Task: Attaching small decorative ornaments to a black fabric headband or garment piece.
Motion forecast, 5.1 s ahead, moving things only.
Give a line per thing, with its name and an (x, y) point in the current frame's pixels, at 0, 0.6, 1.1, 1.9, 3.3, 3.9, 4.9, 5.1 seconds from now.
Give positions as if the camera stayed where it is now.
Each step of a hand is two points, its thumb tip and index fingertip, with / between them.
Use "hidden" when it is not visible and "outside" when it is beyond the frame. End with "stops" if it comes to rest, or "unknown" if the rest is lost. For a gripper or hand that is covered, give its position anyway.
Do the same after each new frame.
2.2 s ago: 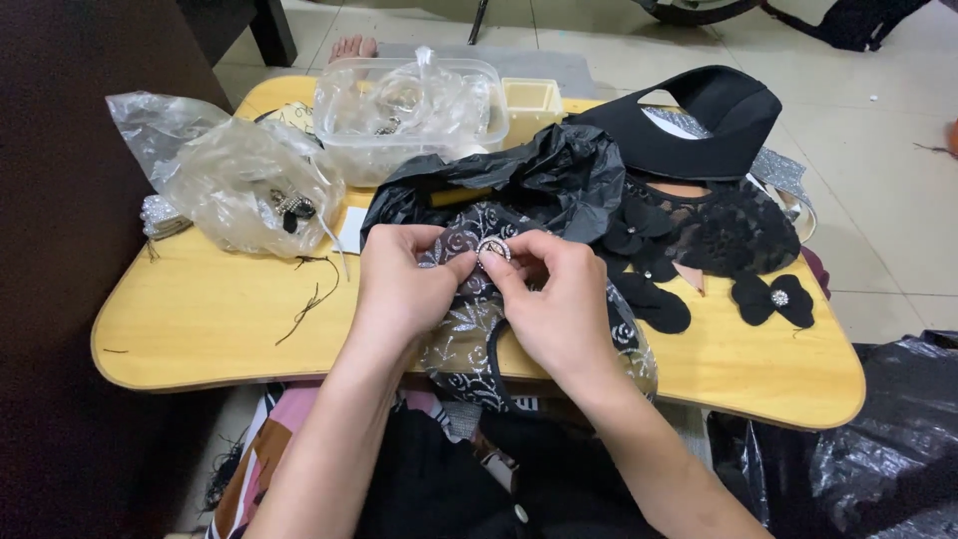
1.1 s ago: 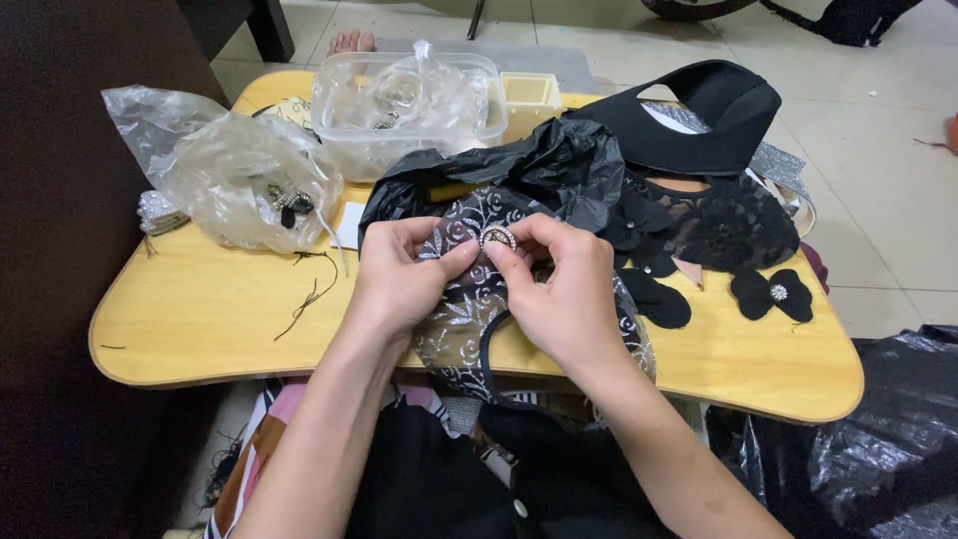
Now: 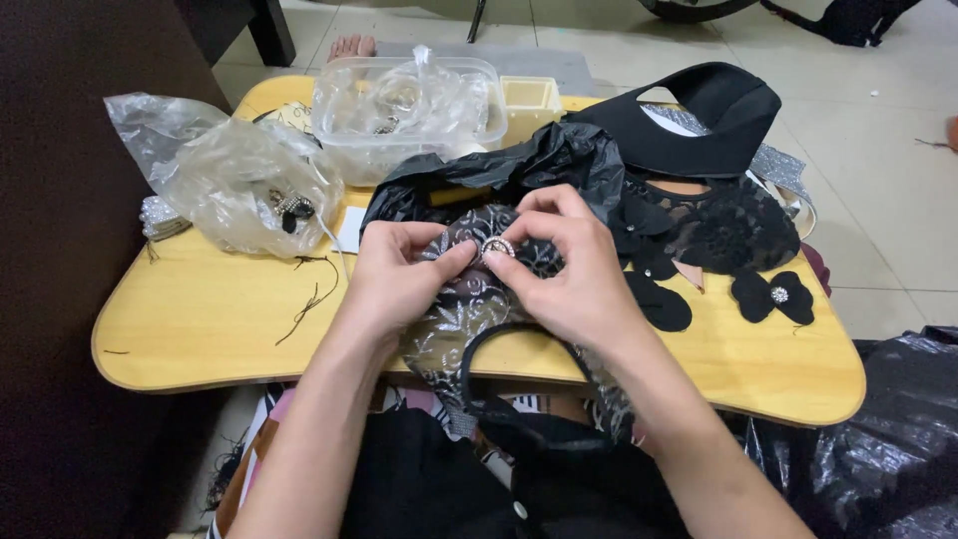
black sheer fabric piece with silver floral embroidery: (497, 310) (514, 334) (513, 334) (512, 330) (504, 320) (508, 330) (502, 313) (497, 311)
round rhinestone ornament: (497, 252) (505, 270) (497, 271) (495, 273) (501, 264) (504, 269) (508, 255) (500, 259)
left hand: (468, 251)/(465, 245) (489, 275)/(498, 266) (483, 274)/(490, 267) (474, 272)/(478, 260) (488, 280)/(490, 274) (493, 279)/(482, 286) (476, 267)/(489, 251) (475, 271)/(483, 248)
right hand: (496, 261)/(500, 255) (499, 292)/(522, 295) (489, 289)/(517, 292) (500, 286)/(518, 292) (506, 279)/(517, 286) (505, 284)/(514, 291) (510, 264)/(525, 270) (500, 273)/(516, 280)

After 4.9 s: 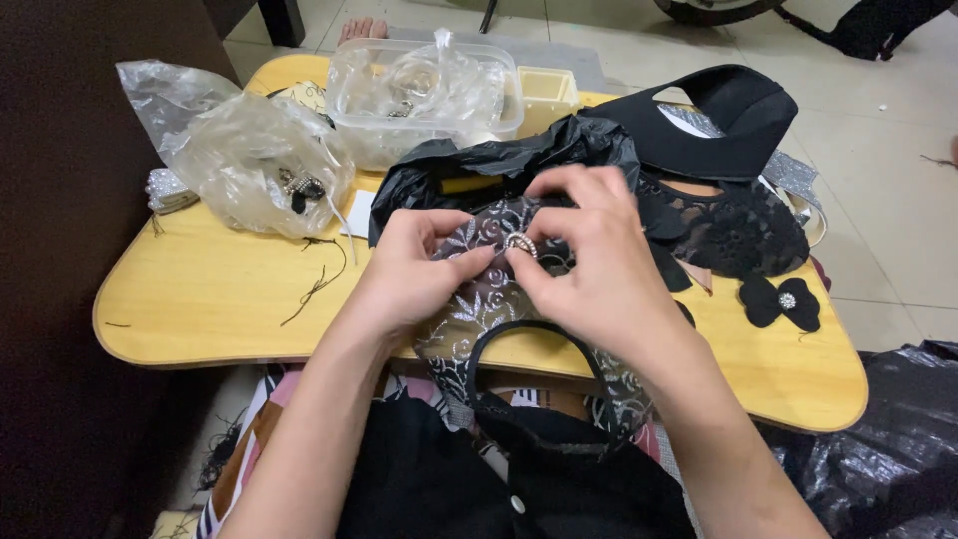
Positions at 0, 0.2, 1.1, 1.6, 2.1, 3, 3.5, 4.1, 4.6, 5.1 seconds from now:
black sheer fabric piece with silver floral embroidery: (509, 305) (504, 304) (506, 307) (518, 324) (524, 341) (522, 338) (522, 334) (520, 327) (517, 274) (513, 276)
round rhinestone ornament: (519, 247) (510, 251) (512, 244) (513, 270) (519, 277) (514, 275) (520, 278) (521, 269) (580, 177) (580, 199)
left hand: (485, 259)/(497, 243) (483, 263)/(491, 240) (481, 249)/(492, 238) (487, 259)/(498, 255) (500, 274)/(511, 268) (498, 272)/(512, 271) (491, 265)/(506, 265) (493, 259)/(500, 260) (467, 217)/(465, 219) (461, 218)/(470, 212)
right hand: (520, 256)/(535, 263) (509, 266)/(525, 273) (504, 256)/(530, 266) (490, 287)/(520, 293) (495, 328)/(533, 317) (492, 311)/(522, 310) (503, 301)/(535, 322) (509, 286)/(518, 304) (551, 181)/(551, 178) (562, 201)/(559, 185)

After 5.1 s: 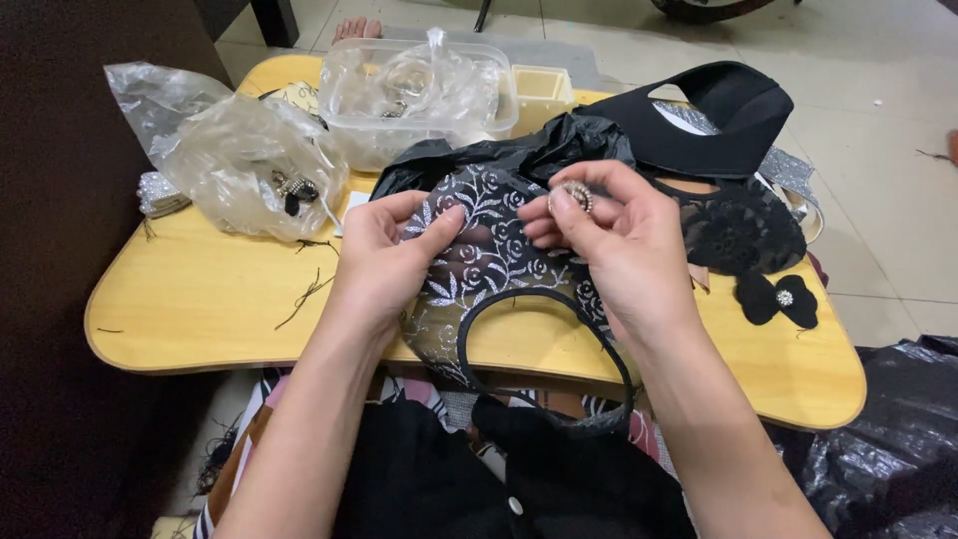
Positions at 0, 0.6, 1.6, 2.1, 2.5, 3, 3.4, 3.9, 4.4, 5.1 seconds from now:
black sheer fabric piece with silver floral embroidery: (509, 275) (513, 290) (503, 280) (501, 283) (499, 282) (498, 286) (490, 287) stops
round rhinestone ornament: (575, 198) (573, 207) (529, 209) (520, 212) (509, 217) (504, 220) (482, 225) stops
left hand: (457, 218)/(465, 212) (460, 238)/(464, 227) (470, 215)/(475, 203) (480, 219)/(476, 207) (495, 239)/(476, 213) (494, 242)/(469, 208) (466, 216)/(446, 209) (464, 215)/(452, 217) (471, 217)/(456, 219) (476, 220)/(459, 218)
right hand: (558, 200)/(554, 184) (535, 221)/(541, 197) (519, 209)/(516, 206) (514, 209)/(509, 205) (503, 219)/(506, 213) (494, 221)/(501, 215) (473, 232)/(474, 225) (469, 235)/(480, 225) (465, 235)/(479, 225) (462, 231)/(489, 224)

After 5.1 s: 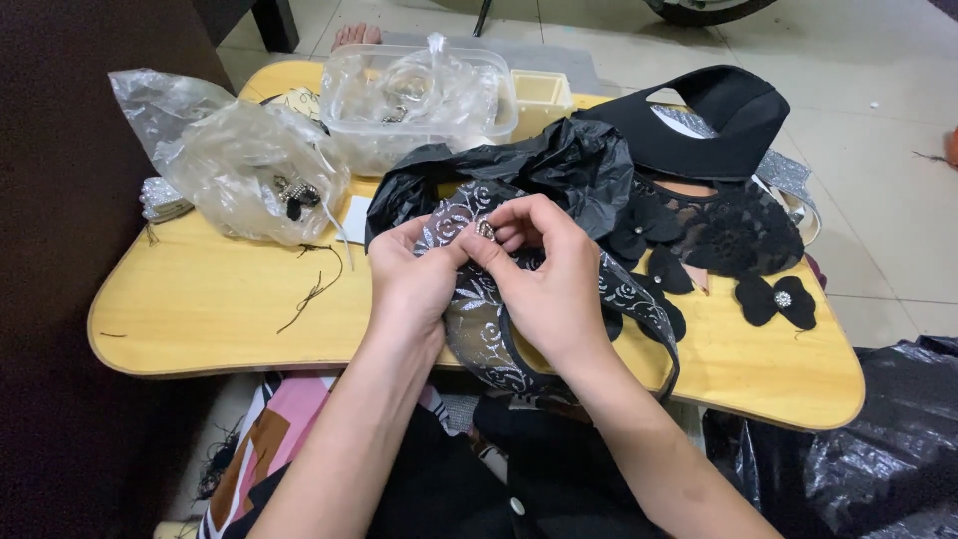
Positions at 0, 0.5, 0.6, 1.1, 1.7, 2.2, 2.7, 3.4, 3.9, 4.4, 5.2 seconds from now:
round rhinestone ornament: (484, 231) (488, 224) (490, 221) hidden hidden hidden (512, 230) (511, 230) (501, 223) hidden hidden
left hand: (474, 223)/(457, 222) (474, 224)/(463, 222) (475, 223)/(462, 222) (476, 221)/(459, 217) (478, 227)/(462, 213) (479, 224)/(466, 211) (456, 184)/(483, 213) (497, 244)/(503, 238) (493, 245)/(495, 236) (468, 247)/(488, 244) (451, 225)/(482, 233)
right hand: (460, 234)/(486, 227) (472, 225)/(494, 226) (480, 222)/(495, 221) (476, 222)/(490, 221) (480, 227)/(500, 216) (480, 217)/(497, 212) (484, 239)/(522, 196) (478, 242)/(552, 167) (491, 234)/(508, 225) (484, 202)/(503, 229) (502, 194)/(513, 226)

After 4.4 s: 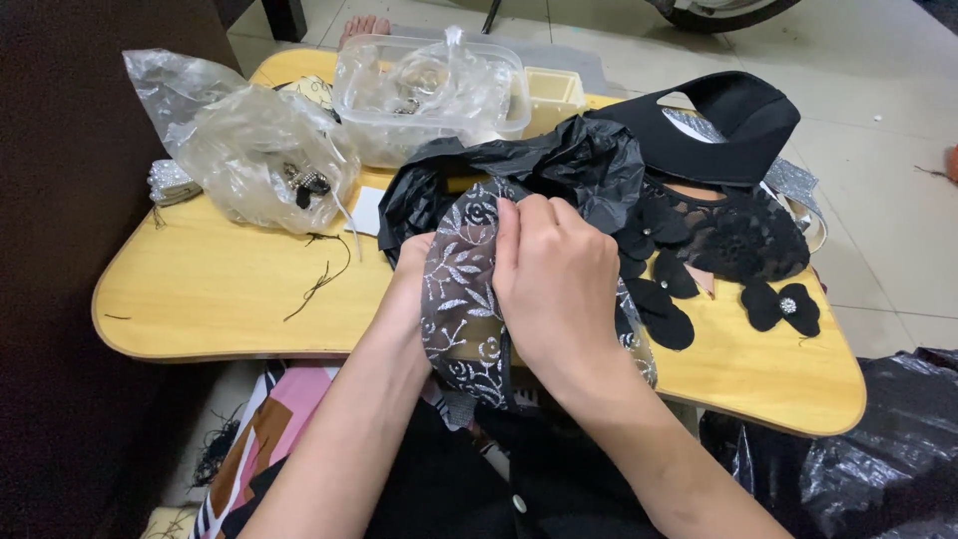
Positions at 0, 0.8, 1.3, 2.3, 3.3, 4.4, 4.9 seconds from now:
black sheer fabric piece with silver floral embroidery: (486, 293) (493, 293) (496, 293) (496, 288) (510, 292) (514, 285) (518, 291)
left hand: (477, 245)/(496, 242) (459, 222)/(489, 231) (444, 206)/(486, 226) (475, 200)/(502, 226) (499, 239)/(496, 221) (478, 230)/(487, 202) (478, 237)/(479, 223)
right hand: (497, 200)/(515, 229) (517, 193)/(525, 225) (521, 188)/(526, 223) (498, 220)/(496, 205) (517, 234)/(520, 208) (516, 236)/(523, 213) (519, 215)/(524, 191)

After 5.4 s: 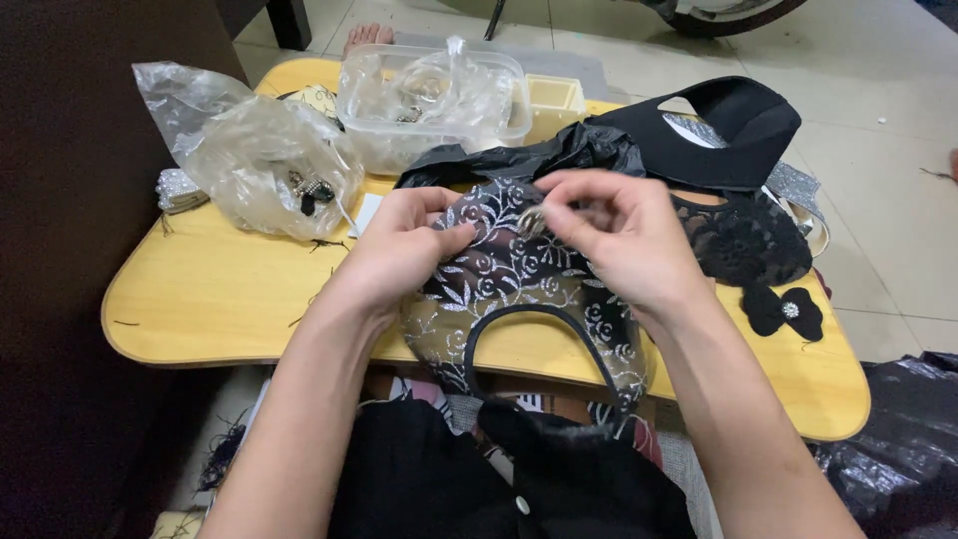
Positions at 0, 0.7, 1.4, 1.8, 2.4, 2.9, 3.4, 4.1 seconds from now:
round rhinestone ornament: (533, 222) (518, 242) stops
left hand: (468, 222)/(475, 218) (472, 228)/(475, 219) (478, 230)/(481, 217) (480, 232)/(483, 218) (505, 250)/(485, 227) (509, 249)/(489, 226) (519, 260)/(492, 232) (507, 261)/(482, 237)
right hand: (539, 212)/(543, 205) (525, 222)/(521, 221) (527, 229)/(524, 228) (527, 226)/(522, 223) (522, 220)/(528, 198) (522, 248)/(529, 236) (545, 232)/(540, 236) (546, 240)/(546, 236)

